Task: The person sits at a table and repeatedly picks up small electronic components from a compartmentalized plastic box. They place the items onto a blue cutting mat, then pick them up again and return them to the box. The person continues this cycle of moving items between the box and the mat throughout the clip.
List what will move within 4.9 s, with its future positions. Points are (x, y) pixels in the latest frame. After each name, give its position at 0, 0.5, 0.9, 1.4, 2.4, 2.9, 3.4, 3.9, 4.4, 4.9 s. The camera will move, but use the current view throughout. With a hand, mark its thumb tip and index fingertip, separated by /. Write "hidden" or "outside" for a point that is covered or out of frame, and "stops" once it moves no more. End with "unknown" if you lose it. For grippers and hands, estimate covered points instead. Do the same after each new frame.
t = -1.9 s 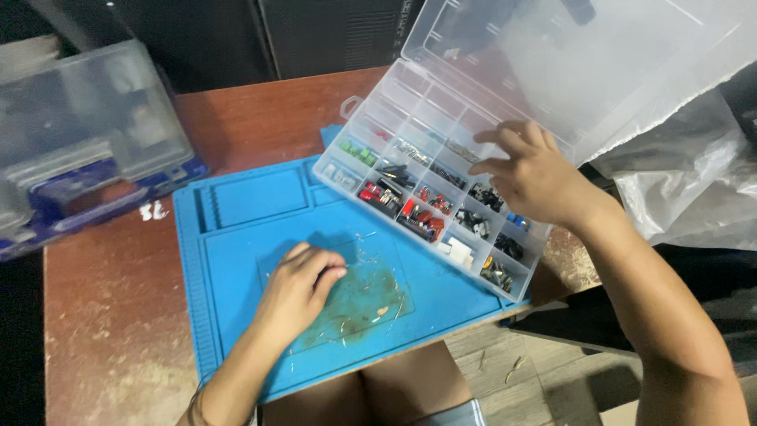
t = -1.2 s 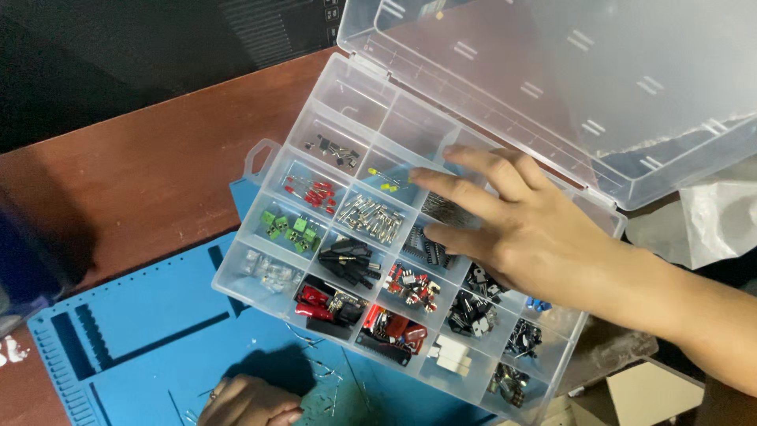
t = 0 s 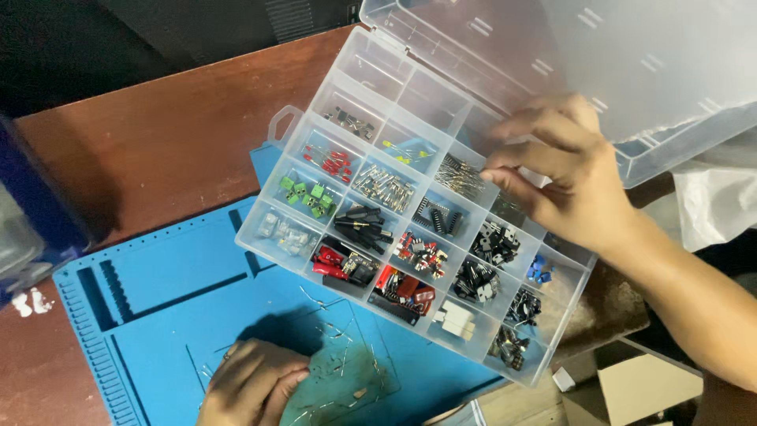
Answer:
thin wire-lead component: hidden hidden hidden hidden hidden hidden (279, 399) outside outside outside
left hand: (308, 372)/(308, 365) (304, 409)/(304, 400) (304, 408)/(302, 402) (301, 410)/(297, 403) (281, 402)/(259, 412) outside (285, 403)/(279, 398) (276, 417)/(260, 415) outside outside
right hand: (485, 177)/(490, 170) (467, 176)/(471, 177) (453, 166)/(473, 163) (488, 177)/(491, 178) outside (520, 283)/(512, 276) (471, 207)/(475, 190) outside outside/(246, 424) outside

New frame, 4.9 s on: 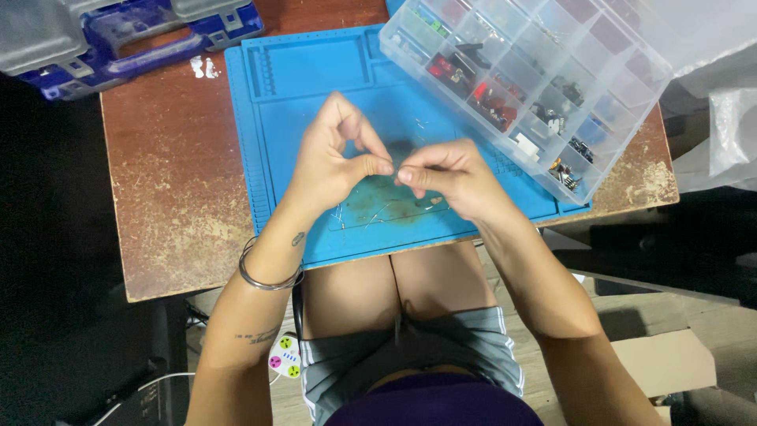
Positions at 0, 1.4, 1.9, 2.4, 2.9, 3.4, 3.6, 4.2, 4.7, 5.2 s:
thin wire-lead component: hidden hidden (389, 212) (380, 203) (395, 204) (416, 181) (450, 164) hidden hidden hidden
left hand: (402, 165)/(362, 135) (375, 162)/(378, 157) (370, 216)/(368, 214) (366, 189)/(363, 185) (382, 198)/(378, 198) (410, 180)/(398, 168) (407, 182)/(396, 171) (379, 203)/(388, 200) (391, 201)/(383, 202) (404, 207)/(396, 203)
right hand: (400, 175)/(399, 178) (424, 168)/(413, 159) (399, 219)/(399, 205) (388, 198)/(396, 199) (410, 182)/(406, 179) (420, 178)/(419, 177) (460, 160)/(462, 165) (589, 36)/(572, 25) (476, 167)/(474, 151) (416, 207)/(415, 203)

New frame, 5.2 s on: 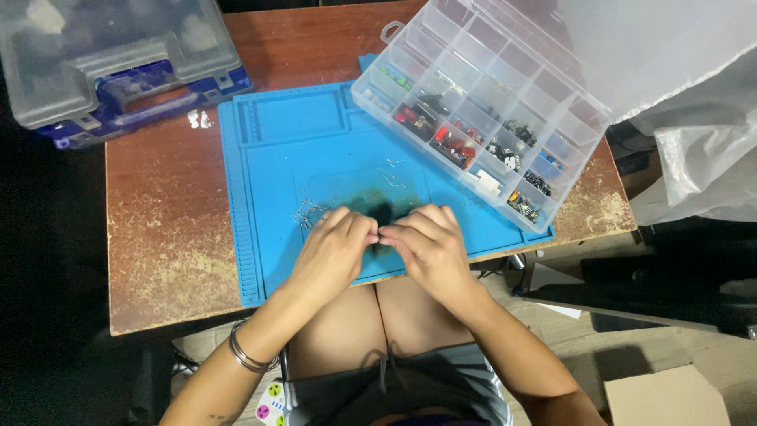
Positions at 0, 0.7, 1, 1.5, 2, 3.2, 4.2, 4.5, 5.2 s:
thin wire-lead component: hidden hidden hidden hidden (382, 169) (388, 183) (416, 171) hidden hidden
left hand: (376, 238)/(369, 234) (345, 155)/(336, 152) (383, 184)/(390, 151) (376, 173)/(371, 169) (373, 165)/(367, 167) (386, 185)/(375, 188) (393, 188)/(389, 186) (366, 171)/(373, 166) (379, 178)/(375, 178)
right hand: (383, 236)/(382, 233) (539, 79)/(534, 102) (545, 93)/(525, 99) (418, 158)/(418, 153) (394, 169)/(393, 169) (392, 173)/(395, 176) (421, 166)/(427, 166) (520, 71)/(523, 70) (412, 170)/(414, 158)

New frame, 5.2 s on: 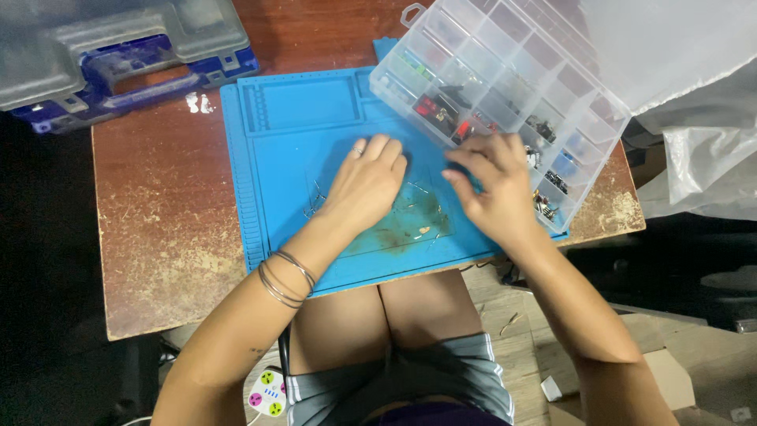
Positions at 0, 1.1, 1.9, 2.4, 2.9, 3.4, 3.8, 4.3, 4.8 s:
thin wire-lead component: hidden hidden hidden hidden (413, 190) (414, 193) (421, 192) (422, 209) (453, 200)
left hand: (397, 172)/(394, 172) (407, 179)/(401, 174) (414, 182)/(404, 180) (397, 197)/(397, 194) (418, 187)/(414, 185) (411, 192)/(395, 176) (407, 190)/(388, 174) (419, 207)/(401, 191) (418, 179)/(416, 175)
right hand: (441, 167)/(445, 155) (414, 177)/(417, 177) (431, 178)/(438, 181) (552, 84)/(571, 97) (422, 194)/(430, 169) (416, 190)/(421, 197) (433, 191)/(438, 201) (428, 208)/(429, 206) (465, 202)/(467, 202)

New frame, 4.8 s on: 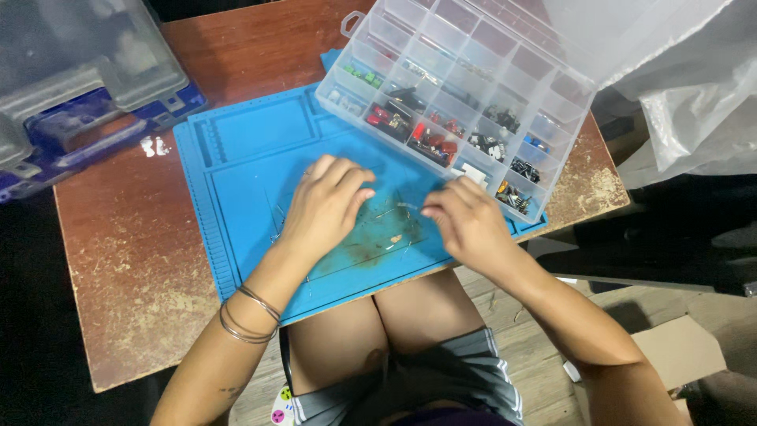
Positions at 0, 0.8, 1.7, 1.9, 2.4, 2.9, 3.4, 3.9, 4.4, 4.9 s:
clear plastic compartment box: (457, 98) (477, 99) (469, 99) (466, 97) (461, 95) stops
left hand: (373, 189)/(370, 186) (385, 106)/(379, 105) (387, 201)/(401, 171) (382, 204)/(392, 175) (409, 179)/(403, 119) (367, 216)/(371, 215) (341, 185)/(339, 178) (453, 67)/(479, 68) (378, 207)/(370, 197) (369, 219)/(364, 211)
right hand: (422, 207)/(426, 206) (622, 41)/(615, 48) (618, 57)/(604, 63) (616, 59)/(606, 64) (610, 64)/(602, 70) (609, 66)/(600, 75) (602, 69)/(601, 72) (623, 68)/(615, 70) (621, 70)/(605, 86) (417, 217)/(413, 211)

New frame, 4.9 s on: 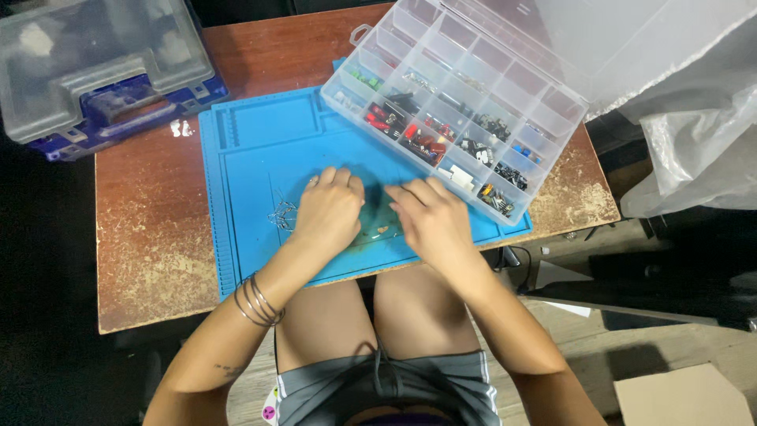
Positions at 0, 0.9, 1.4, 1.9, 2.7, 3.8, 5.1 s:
thin wire-lead component: hidden hidden hidden hidden (329, 157) (332, 148) (351, 155)
left hand: (358, 207)/(353, 198) (391, 243)/(380, 234) (381, 238)/(379, 233) (397, 241)/(391, 237) (328, 161)/(323, 159) (327, 149)/(330, 145) (339, 158)/(333, 158)
right hand: (392, 199)/(390, 193) (395, 195)/(395, 186) (386, 197)/(398, 190) (473, 122)/(473, 111) (388, 202)/(378, 209) (448, 97)/(439, 95) (359, 155)/(370, 158)

